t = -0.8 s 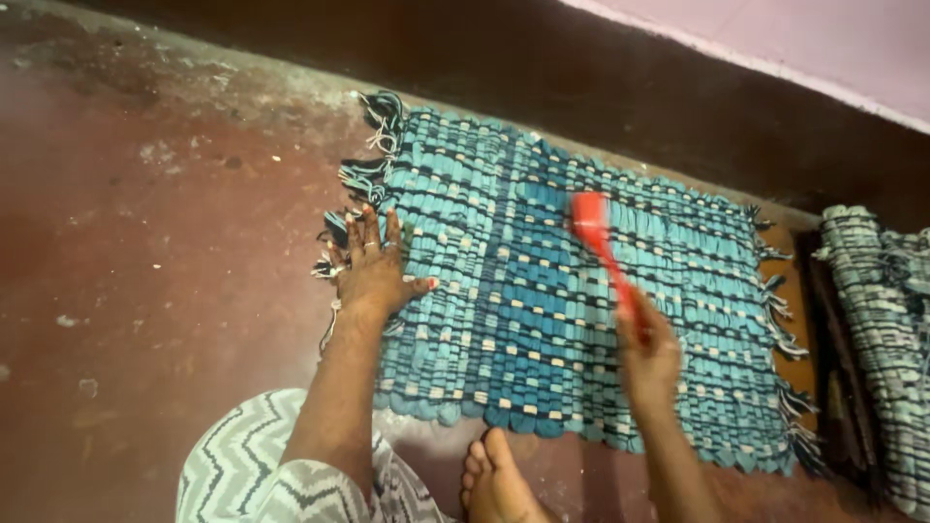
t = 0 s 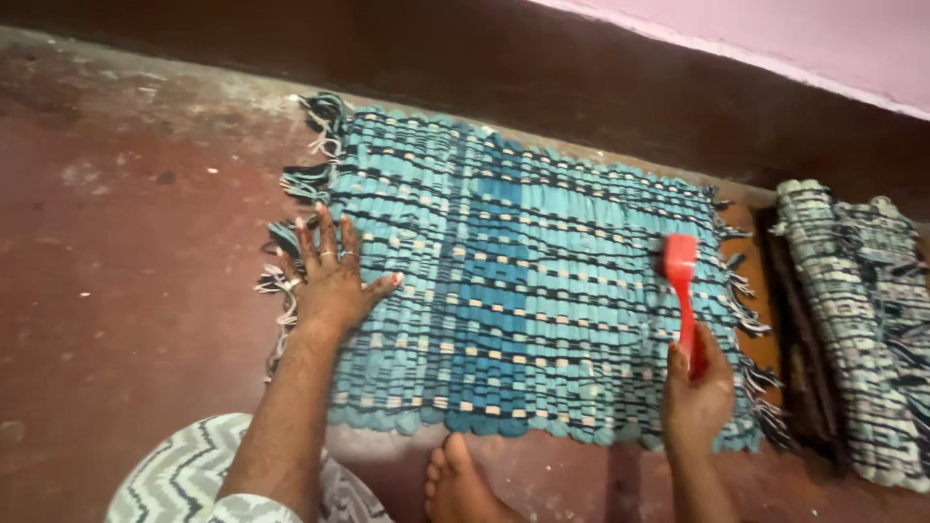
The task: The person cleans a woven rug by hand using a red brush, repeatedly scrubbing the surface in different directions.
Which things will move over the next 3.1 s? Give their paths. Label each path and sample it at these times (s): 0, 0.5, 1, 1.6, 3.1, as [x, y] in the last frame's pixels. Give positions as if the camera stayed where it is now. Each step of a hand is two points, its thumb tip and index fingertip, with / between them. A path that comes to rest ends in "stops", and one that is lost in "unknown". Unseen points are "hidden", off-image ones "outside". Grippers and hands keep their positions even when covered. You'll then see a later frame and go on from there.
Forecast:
red long-handled brush: [684, 298] [662, 282] [570, 246] [558, 233] [721, 206]
left hand: [403, 286]/[346, 217] [483, 284]/[444, 239] [485, 279]/[445, 233] stops
right hand: [662, 339]/[687, 317] [673, 343]/[690, 316] [597, 309]/[607, 281] [596, 296]/[607, 266] [728, 245]/[742, 227]

